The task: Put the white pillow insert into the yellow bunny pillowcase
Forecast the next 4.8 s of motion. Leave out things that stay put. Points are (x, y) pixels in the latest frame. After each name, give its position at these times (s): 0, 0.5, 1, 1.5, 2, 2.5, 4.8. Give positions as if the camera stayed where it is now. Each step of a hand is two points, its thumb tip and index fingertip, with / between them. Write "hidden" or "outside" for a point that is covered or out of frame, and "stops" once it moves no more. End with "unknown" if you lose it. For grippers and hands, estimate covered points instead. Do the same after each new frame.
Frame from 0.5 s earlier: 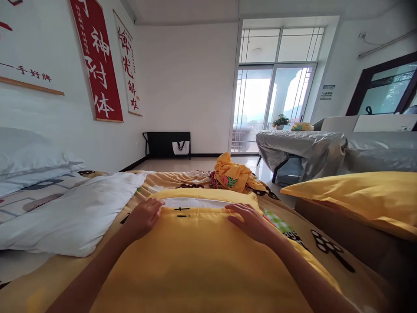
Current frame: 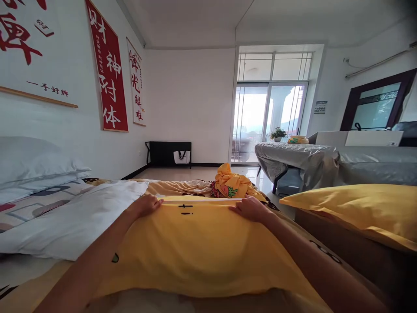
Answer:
yellow bunny pillowcase: (199, 243) (197, 229) (195, 266) (195, 249) (196, 265) (190, 271) (193, 210)
white pillow insert: (195, 203) (197, 183) (194, 219) (195, 199) (194, 216) (189, 226) (181, 272)
left hand: (162, 199)/(153, 210) (159, 179)/(148, 188) (160, 224)/(155, 235) (152, 200)/(146, 209) (180, 214)/(180, 219) (158, 246)/(157, 240) (103, 161)/(97, 164)
right hand: (230, 205)/(240, 210) (234, 190)/(246, 194) (227, 234)/(232, 239) (229, 210)/(240, 218) (206, 219)/(213, 226) unknown

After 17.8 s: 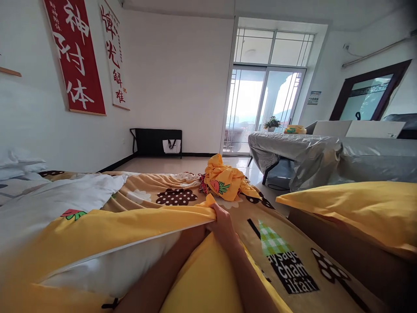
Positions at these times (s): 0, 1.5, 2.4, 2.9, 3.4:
white pillow insert: (114, 268) (114, 280) stops
left hand: (212, 225)/(210, 211) (210, 232)/(219, 227) (212, 229)/(216, 221) unknown
right hand: (211, 220)/(207, 212) (214, 219)/(213, 220) (220, 218)/(213, 214) (222, 223)/(215, 223) (218, 221)/(212, 221)

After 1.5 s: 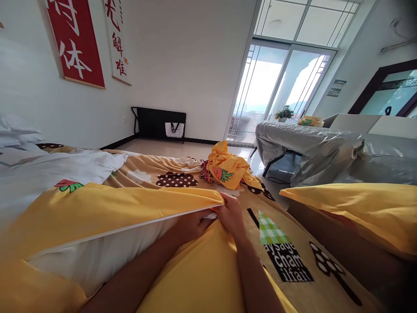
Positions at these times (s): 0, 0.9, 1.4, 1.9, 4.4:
right hand: (217, 206)/(215, 207) (223, 206)/(216, 201) stops

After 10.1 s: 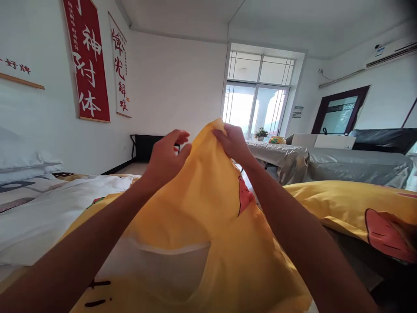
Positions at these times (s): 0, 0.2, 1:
yellow bunny pillowcase: (195, 226) (194, 217) (199, 225)
white pillow insert: (160, 265) (157, 265) (169, 261)
left hand: (189, 152)/(190, 147) (219, 136)/(212, 141) (227, 132)/(217, 140)
right hand: (218, 130)/(219, 137) (216, 117)/(217, 123) (232, 172)/(229, 178)

